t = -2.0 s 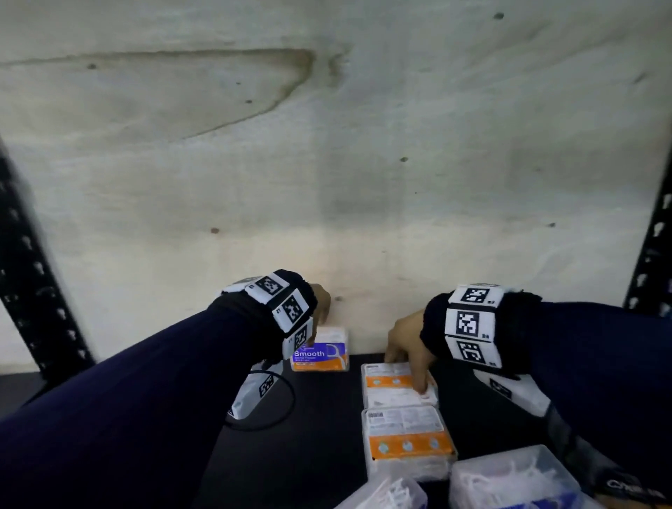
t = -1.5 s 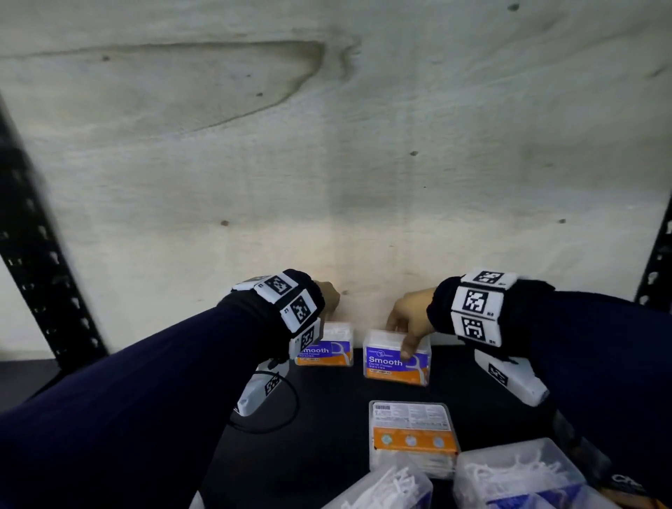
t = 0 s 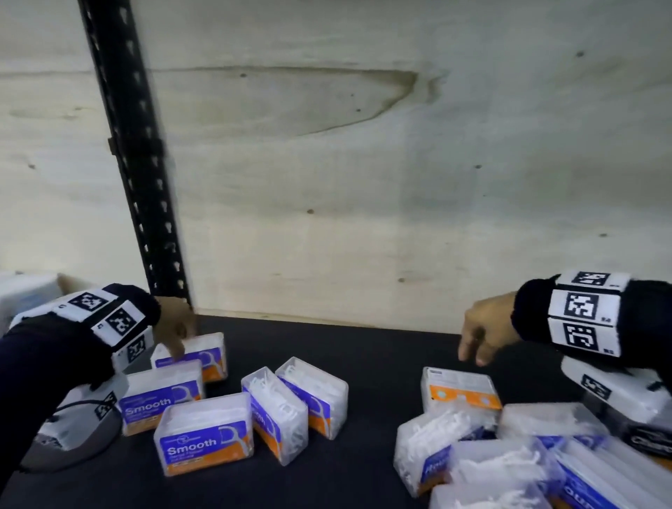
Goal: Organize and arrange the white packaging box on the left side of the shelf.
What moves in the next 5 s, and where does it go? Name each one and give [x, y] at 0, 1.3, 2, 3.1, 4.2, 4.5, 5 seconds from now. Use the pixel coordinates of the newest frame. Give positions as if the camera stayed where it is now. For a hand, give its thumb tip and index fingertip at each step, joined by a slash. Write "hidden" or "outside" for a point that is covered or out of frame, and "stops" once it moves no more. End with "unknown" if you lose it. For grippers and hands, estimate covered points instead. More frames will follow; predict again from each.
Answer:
Smooth floss pick box: [460, 394] [454, 361] [416, 357] [348, 394] [295, 349] [262, 347] [247, 349]
left hand: [185, 352]/[193, 334] [293, 337]/[301, 323] [358, 508]/[358, 468] outside/[311, 484] [170, 362]/[189, 351] [177, 356]/[205, 343] [187, 354]/[215, 335]
right hand: [477, 362]/[456, 358] [462, 362]/[452, 346] [419, 350]/[415, 326] [339, 364]/[327, 339] [325, 348]/[314, 336] [294, 344]/[281, 333] [279, 352]/[270, 337]

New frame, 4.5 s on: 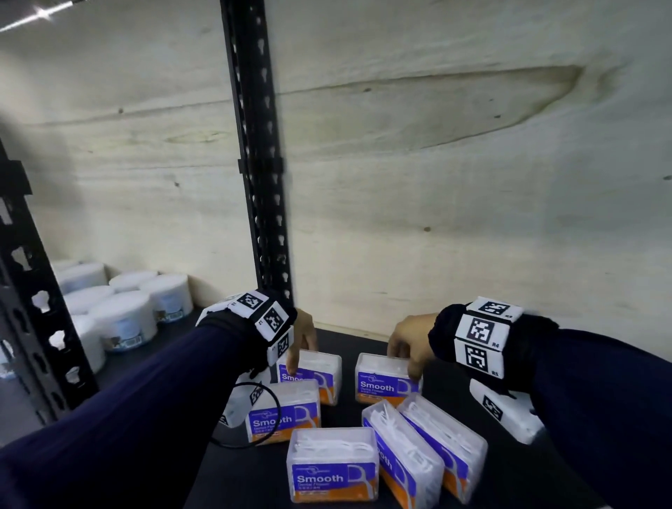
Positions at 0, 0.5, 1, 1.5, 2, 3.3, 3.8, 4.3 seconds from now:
Smooth floss pick box: [284, 411] [284, 411] [282, 413] [304, 393] [308, 388] [316, 378] stops
Smooth floss pick box: [312, 376] [316, 374] [325, 360] stops
Smooth floss pick box: [386, 380] [375, 382] [360, 383] stops
Smooth floss pick box: [445, 444] [445, 444] [446, 445] [386, 398] [371, 392] [365, 384] stops
Smooth floss pick box: [403, 454] [403, 454] [403, 454] [403, 454] [403, 454] [401, 457] [365, 426] [363, 429]
Smooth floss pick box: [333, 465] [333, 465] [333, 465] [333, 465] [333, 465] [328, 474] [288, 414] [292, 413]
left hand: [291, 370]/[312, 358] [299, 369]/[322, 351] [267, 411]/[280, 392] [287, 385]/[302, 356] [289, 393]/[316, 331] [325, 475]/[338, 430] [279, 405]/[300, 371] [285, 415]/[313, 344]
right hand: [409, 375]/[391, 358] [395, 382]/[381, 362] [447, 453]/[453, 432] [398, 403]/[390, 370] [385, 408]/[373, 350] [403, 460]/[411, 429] [374, 433]/[370, 388] [368, 440]/[359, 358]

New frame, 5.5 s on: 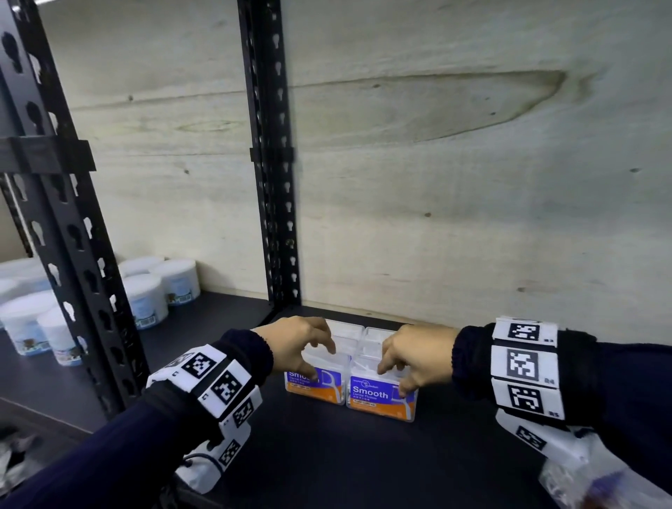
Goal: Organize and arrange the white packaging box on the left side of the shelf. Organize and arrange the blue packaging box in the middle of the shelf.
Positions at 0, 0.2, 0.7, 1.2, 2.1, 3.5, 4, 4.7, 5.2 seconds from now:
blue Round floss pick box: hidden hidden hidden [603, 472] [589, 465] [537, 379] [554, 364] stops
blue Round floss pick box: hidden hidden hidden outside outside outside outside outside [664, 375]
blue Round floss pick box: hidden hidden hidden outside outside outside [664, 488] [579, 403] [585, 401]
blue Round floss pick box: hidden hidden hidden hidden outside outside outside [664, 415] [669, 417]
left hand: [321, 373]/[338, 347] [318, 365]/[335, 352] [319, 366]/[336, 352] [371, 341]/[382, 330] [588, 455]/[585, 437] [612, 402]/[609, 375] [650, 473]/[641, 451] [551, 400]/[549, 388] [546, 414]/[543, 353]
right hand: [392, 389]/[369, 363] [395, 373]/[371, 362] [397, 374]/[372, 363] [475, 321]/[453, 306] outside outside outside [650, 415]/[610, 379] [640, 424]/[582, 356]

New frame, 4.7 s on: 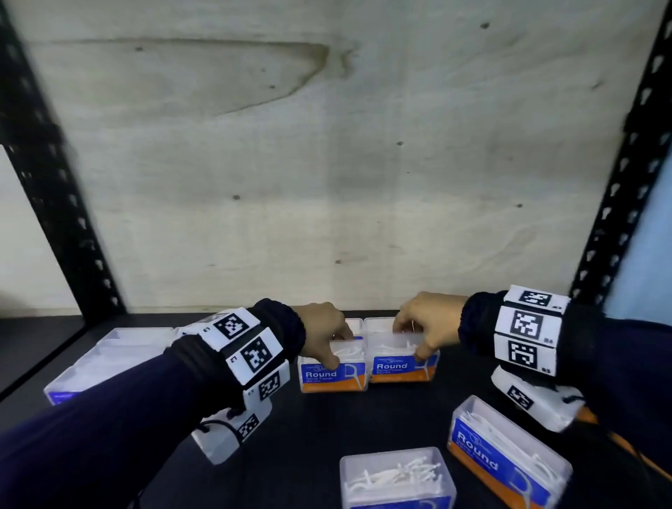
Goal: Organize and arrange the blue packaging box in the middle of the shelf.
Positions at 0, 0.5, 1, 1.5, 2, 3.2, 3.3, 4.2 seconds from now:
blue Round floss pick box: [350, 327] [346, 327] [349, 330] [345, 335] [339, 344] [339, 344] [339, 344] hidden
blue Round floss pick box: [382, 324] [388, 325] [386, 329] [392, 341] [392, 341] [392, 341] [392, 341] hidden
blue Round floss pick box: [333, 365] [334, 362] [335, 363] [341, 380] [341, 380] [341, 380] [341, 380] hidden
blue Round floss pick box: [403, 357] [402, 358] [403, 360] [397, 374] [397, 374] [397, 374] [397, 374] hidden
blue Round floss pick box: [397, 482] [397, 482] [397, 482] [397, 482] [384, 483] [342, 388] [344, 387] hidden
blue Round floss pick box: [508, 455] [508, 455] [508, 455] [508, 455] [491, 445] [402, 386] [402, 386] hidden
left hand: [337, 363]/[345, 350] [336, 376]/[348, 318] [337, 373]/[349, 323] [368, 368]/[386, 319] [386, 491]/[403, 436] [339, 411]/[354, 318] [338, 411]/[352, 318] [547, 379]/[521, 346]
right hand: [411, 356]/[393, 331] [406, 365]/[379, 314] [401, 367]/[382, 329] [421, 369]/[430, 350] [502, 460]/[493, 421] [407, 413]/[379, 318] [402, 411]/[378, 317] [644, 410]/[637, 341]

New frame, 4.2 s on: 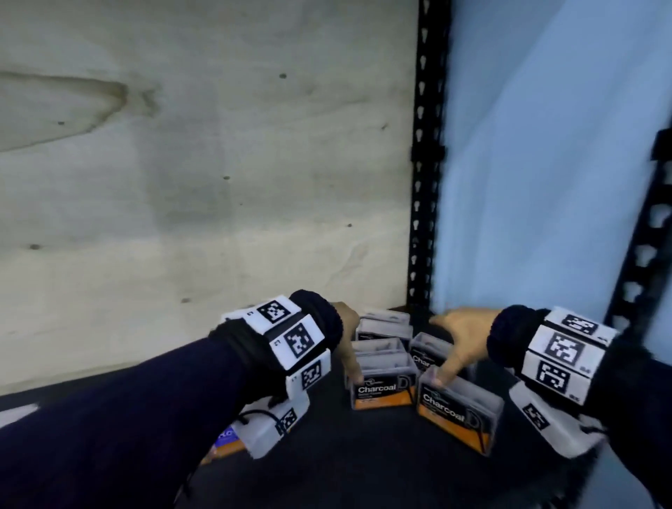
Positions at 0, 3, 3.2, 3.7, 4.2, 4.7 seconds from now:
black Charcoal floss pick box: [384, 318] [391, 329] [391, 330] [393, 322] stops
black Charcoal floss pick box: [383, 332] [348, 333] [348, 333] [347, 339] [361, 332] [361, 332]
black Charcoal floss pick box: [378, 348] [378, 348] [378, 348] [378, 348] [375, 381] [354, 369]
black Charcoal floss pick box: [434, 355] [434, 355] [434, 355] [458, 332] [458, 332] [414, 335]
left hand: [364, 377]/[345, 351] [326, 340]/[330, 323] [328, 342]/[329, 321] [349, 340]/[346, 331] [369, 382]/[377, 373] [350, 362]/[342, 353]
right hand: [429, 384]/[434, 326] [392, 311]/[390, 312] [393, 312]/[386, 307] [455, 328]/[469, 317] [470, 339]/[472, 329] [422, 325]/[403, 309]

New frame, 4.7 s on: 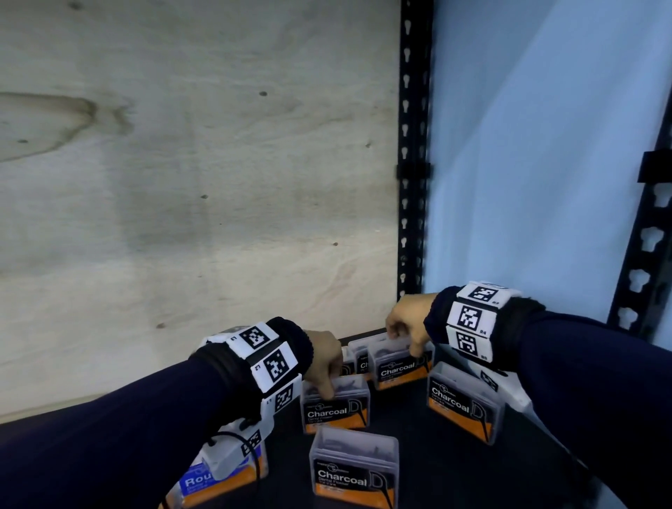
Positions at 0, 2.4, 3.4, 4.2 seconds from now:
black Charcoal floss pick box: [336, 404] [337, 397] [359, 375] [359, 375]
black Charcoal floss pick box: [354, 468] [354, 468] [350, 403] [350, 403]
black Charcoal floss pick box: [464, 402] [464, 402] [408, 390] [402, 394]
left hand: [333, 393]/[325, 382] [348, 373]/[339, 359] [330, 402]/[330, 386] [328, 401]/[341, 373]
right hand: [409, 351]/[390, 333] [416, 338]/[411, 334] [424, 369]/[389, 353] [412, 379]/[385, 357]

